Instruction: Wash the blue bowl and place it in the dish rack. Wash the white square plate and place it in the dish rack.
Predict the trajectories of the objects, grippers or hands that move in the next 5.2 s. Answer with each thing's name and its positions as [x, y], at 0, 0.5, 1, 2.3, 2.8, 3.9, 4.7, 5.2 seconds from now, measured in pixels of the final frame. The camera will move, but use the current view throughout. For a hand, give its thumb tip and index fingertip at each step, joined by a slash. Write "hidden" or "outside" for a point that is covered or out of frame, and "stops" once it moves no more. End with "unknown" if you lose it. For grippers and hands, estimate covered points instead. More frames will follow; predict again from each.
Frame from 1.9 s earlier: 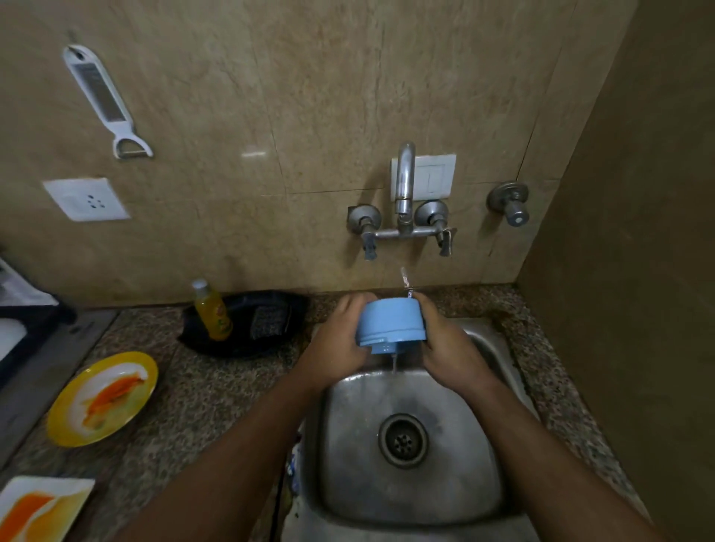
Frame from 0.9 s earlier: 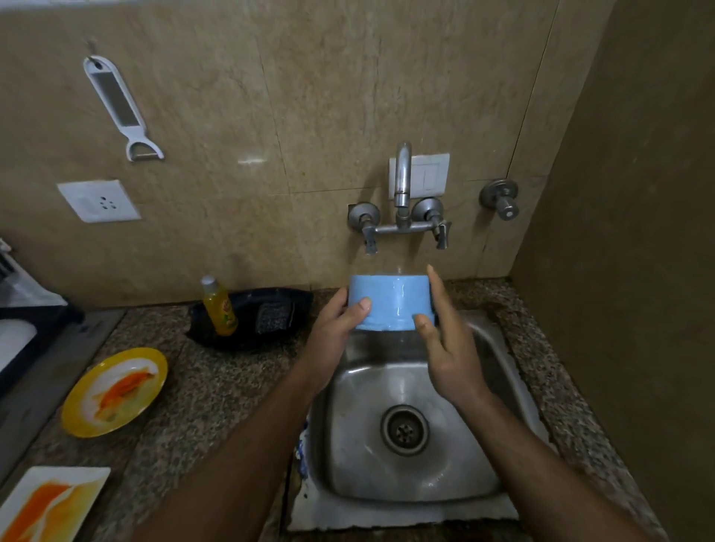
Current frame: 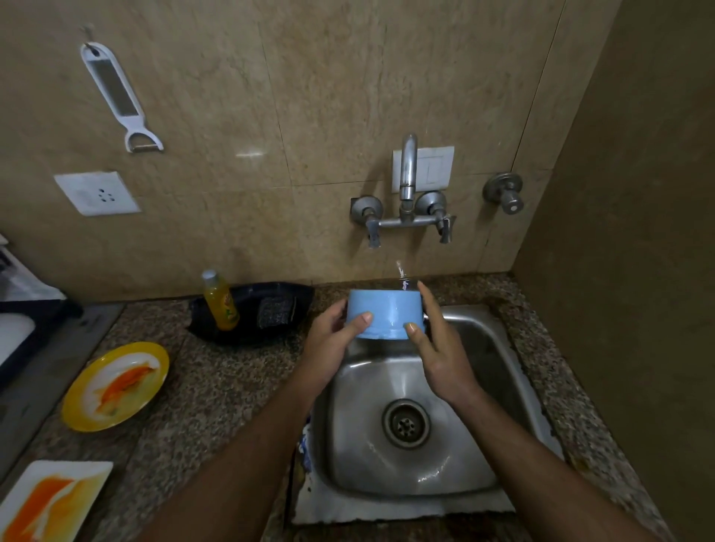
blue plastic bowl: [384, 314] [384, 325] [276, 347] outside outside outside stops
white square plate: [52, 504] [52, 504] [52, 504] [52, 504] [52, 504] [52, 504] [61, 500] [215, 398]
left hand: [370, 316]/[369, 308] [372, 327]/[371, 325] [278, 366]/[252, 323] outside outside outside outside [170, 412]/[166, 402]
right hand: [403, 321]/[417, 286] [400, 329]/[411, 294] [268, 359]/[297, 305] outside outside [7, 428]/[12, 428] [99, 462]/[93, 468] [254, 384]/[246, 388]

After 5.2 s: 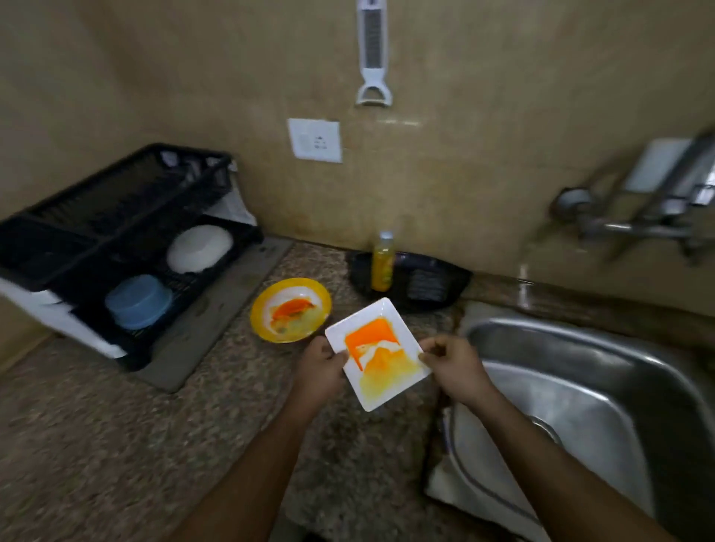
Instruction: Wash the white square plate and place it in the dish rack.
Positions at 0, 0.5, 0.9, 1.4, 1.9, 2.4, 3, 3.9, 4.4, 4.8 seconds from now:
white square plate: [378, 353] [533, 333] [559, 327] [570, 338] [578, 343] [584, 329] [576, 322] [590, 332] [588, 338] [618, 322]
metal tap lever handle: [695, 250] [695, 250] [705, 249] [712, 251] stops
left hand: [345, 353]/[342, 343] [522, 323]/[522, 318] [551, 307]/[553, 304] [560, 309]/[559, 310] [571, 303]/[582, 309] [579, 292]/[585, 293] [579, 281]/[589, 283] [595, 288]/[598, 282] [589, 283]/[598, 288] [617, 265]/[627, 279]
right hand: [421, 355]/[414, 356] [621, 340]/[617, 343] [697, 241]/[708, 246] [711, 239]/[684, 255] [675, 310]/[662, 295] [583, 343]/[587, 303] [595, 380]/[589, 334] [622, 341]/[633, 307] [597, 342]/[596, 300] [645, 336]/[642, 286]

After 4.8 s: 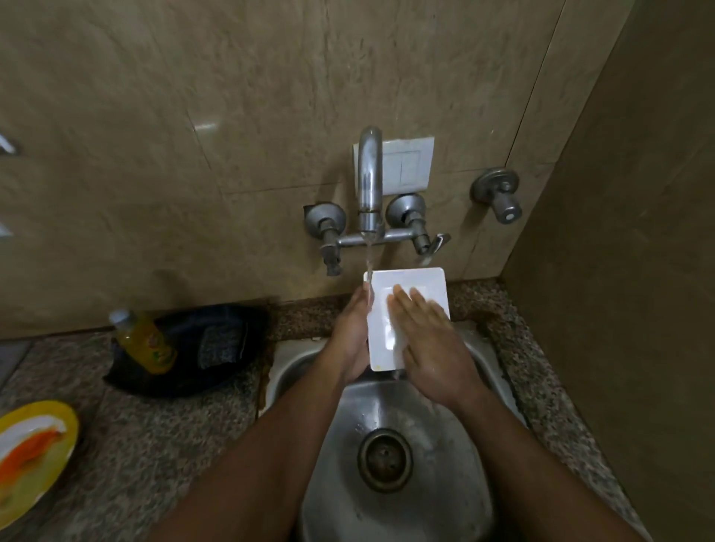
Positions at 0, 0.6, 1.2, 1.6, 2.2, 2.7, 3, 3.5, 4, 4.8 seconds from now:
white square plate: [407, 318] [414, 310] [401, 360] [384, 360] [387, 353] [378, 357] [375, 354] [362, 348] [359, 344] [349, 345]
left hand: [369, 280]/[389, 286] [372, 281]/[398, 287] [364, 313]/[382, 315] [350, 310]/[370, 319] [351, 302]/[373, 320] [346, 307]/[365, 322] [339, 309]/[356, 322] [331, 303]/[346, 323] [326, 301]/[340, 319] [317, 303]/[332, 323]
right hand: [409, 346]/[396, 294] [402, 343]/[392, 290] [374, 354]/[371, 307] [362, 371]/[355, 319] [364, 366]/[356, 312] [365, 371]/[361, 323] [363, 367]/[366, 319] [359, 371]/[361, 324] [362, 374]/[364, 329] [353, 376]/[357, 333]

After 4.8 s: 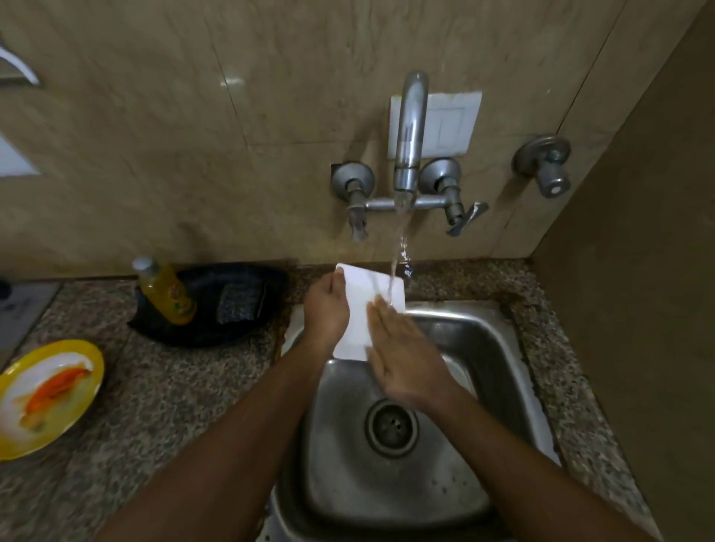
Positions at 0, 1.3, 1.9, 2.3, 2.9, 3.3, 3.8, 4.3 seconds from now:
white square plate: [368, 313] [381, 300] [404, 293] [413, 288] [415, 283] [417, 291] [428, 293] [402, 314]
left hand: [338, 268]/[351, 290] [342, 257]/[358, 274] [365, 248]/[376, 255] [378, 248]/[399, 268] [376, 247]/[398, 267] [376, 251]/[396, 271] [396, 254]/[417, 273] [373, 264]/[390, 289]
right hand: [370, 345]/[377, 302] [384, 373]/[384, 310] [396, 363]/[379, 315] [402, 355]/[392, 298] [396, 364]/[384, 308] [406, 355]/[394, 302] [409, 349]/[407, 292] [388, 332]/[382, 285]

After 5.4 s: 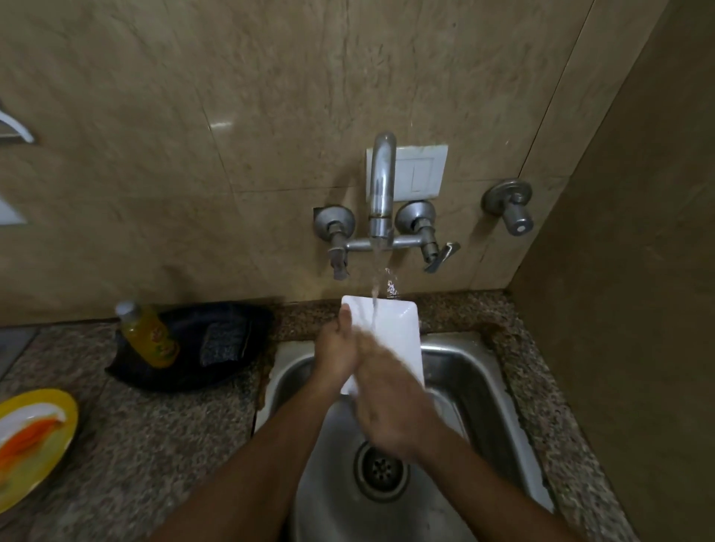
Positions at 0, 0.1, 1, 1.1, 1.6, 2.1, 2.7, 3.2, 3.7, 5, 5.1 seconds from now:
white square plate: [382, 344] [376, 346] [390, 346] [375, 356] [381, 344] [388, 350] [368, 358] [358, 339] [379, 321] [374, 343] [372, 349]
left hand: [343, 304]/[361, 334] [341, 305]/[356, 337] [348, 311]/[368, 337] [362, 323]/[377, 344] [364, 328]/[372, 320] [368, 334]/[379, 319] [355, 344]/[356, 327] [332, 328]/[340, 321] [360, 303]/[370, 297] [347, 325]/[361, 325] [348, 327]/[361, 327]
right hand: [360, 386]/[360, 337] [365, 398]/[359, 349] [418, 355]/[408, 336] [402, 366]/[387, 339] [359, 374]/[369, 323] [359, 346]/[363, 304] [376, 330]/[382, 297] [382, 351]/[404, 308] [402, 312]/[420, 285] [357, 370]/[361, 321] [366, 367]/[372, 321]

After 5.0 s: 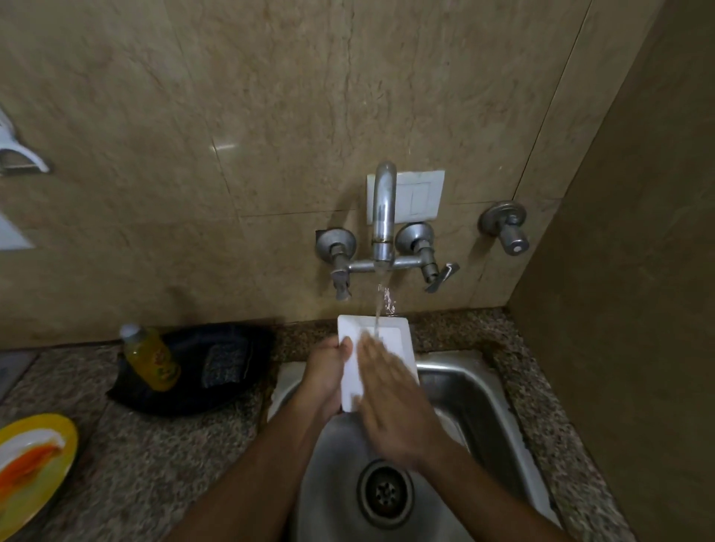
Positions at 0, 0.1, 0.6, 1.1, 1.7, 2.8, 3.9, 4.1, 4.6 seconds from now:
white square plate: [377, 362] [375, 369] [395, 376] [393, 349] [366, 341] [380, 373] [377, 366] [370, 375] [366, 365]
left hand: [349, 345]/[363, 345] [350, 347]/[364, 346] [370, 357]/[384, 352] [366, 331]/[378, 323] [336, 339]/[341, 339] [345, 381]/[353, 370] [346, 364]/[349, 335] [334, 368]/[342, 351] [310, 358]/[306, 363]
right hand: [361, 390]/[364, 341] [369, 387]/[374, 341] [430, 360]/[427, 343] [431, 348]/[419, 331] [397, 347]/[386, 327] [409, 384]/[391, 359] [429, 292]/[429, 280] [403, 372]/[396, 356] [416, 365]/[413, 371]

